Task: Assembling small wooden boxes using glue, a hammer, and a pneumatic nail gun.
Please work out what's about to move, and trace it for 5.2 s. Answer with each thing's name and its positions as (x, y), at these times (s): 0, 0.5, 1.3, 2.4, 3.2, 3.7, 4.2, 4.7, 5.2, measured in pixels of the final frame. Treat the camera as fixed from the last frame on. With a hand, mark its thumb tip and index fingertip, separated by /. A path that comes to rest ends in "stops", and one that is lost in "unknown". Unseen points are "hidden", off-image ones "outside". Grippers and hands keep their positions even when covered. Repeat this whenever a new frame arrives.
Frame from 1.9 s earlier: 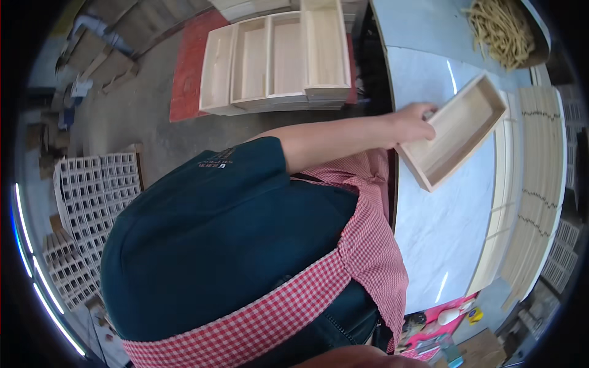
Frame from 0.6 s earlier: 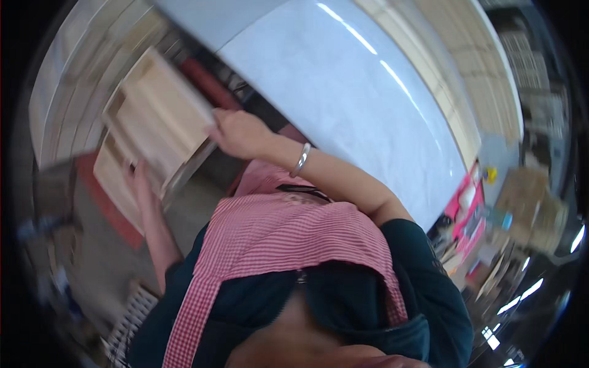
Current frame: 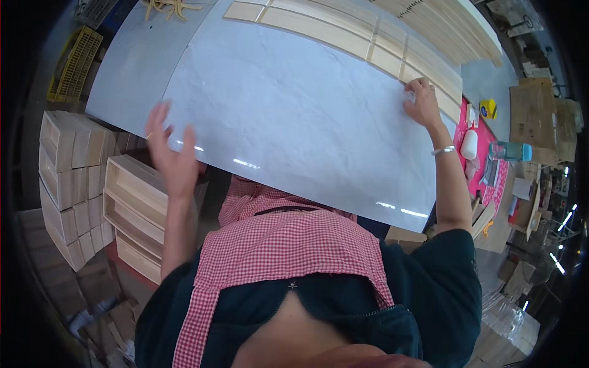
folding wooden box frame: (341, 41) (343, 50) (341, 104) (344, 113) (344, 116) (337, 114) (334, 105) (328, 112) (328, 112)
left hand: (189, 130)/(171, 103) (256, 16)/outside (279, 98)/(292, 83) (288, 147)/(300, 106) (282, 151)/(296, 105) (275, 145)/(277, 83) (261, 105)/(274, 71) (249, 113)/(266, 95) (331, 136)/(353, 99)
right hand: (412, 99)/(411, 83) (429, 109)/(430, 99) (353, 147)/(359, 135) (331, 144)/(347, 139) (401, 147)/(419, 110) (393, 148)/(404, 102) (395, 145)/(415, 124) (394, 153)/(405, 146) (390, 155)/(398, 150)

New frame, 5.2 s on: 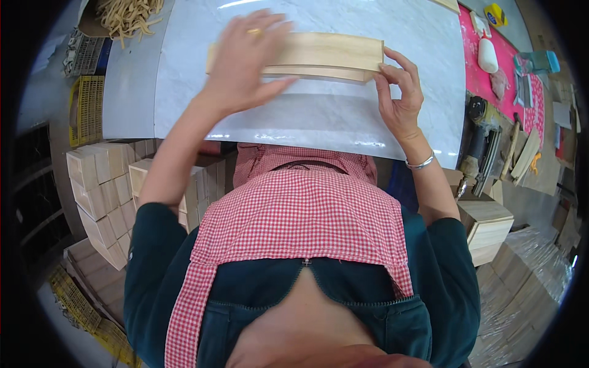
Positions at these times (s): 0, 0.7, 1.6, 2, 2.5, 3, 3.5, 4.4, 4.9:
folding wooden box frame: (299, 55) (286, 55) (287, 53) (288, 49) stops
pneumatic nail gun: (480, 131) (480, 131) (480, 131) (480, 131) (480, 131) (480, 131) (480, 131) (495, 111) (450, 40)
left hand: (292, 73)/(294, 27) (370, 75)/(369, 38) (370, 73)/(370, 36) (366, 72)/(375, 39) (364, 73)/(374, 39) (362, 71)/(372, 38) (363, 70)/(368, 37) (369, 65)/(372, 38) (374, 67)/(377, 40)
right hand: (377, 75)/(380, 66) (374, 78)/(379, 56) (371, 77)/(382, 62) (370, 76)/(380, 64) (370, 75)/(385, 57) (374, 89)/(388, 62) (370, 89)/(379, 60) (491, 120)/(499, 116) (447, 63)/(449, 39)

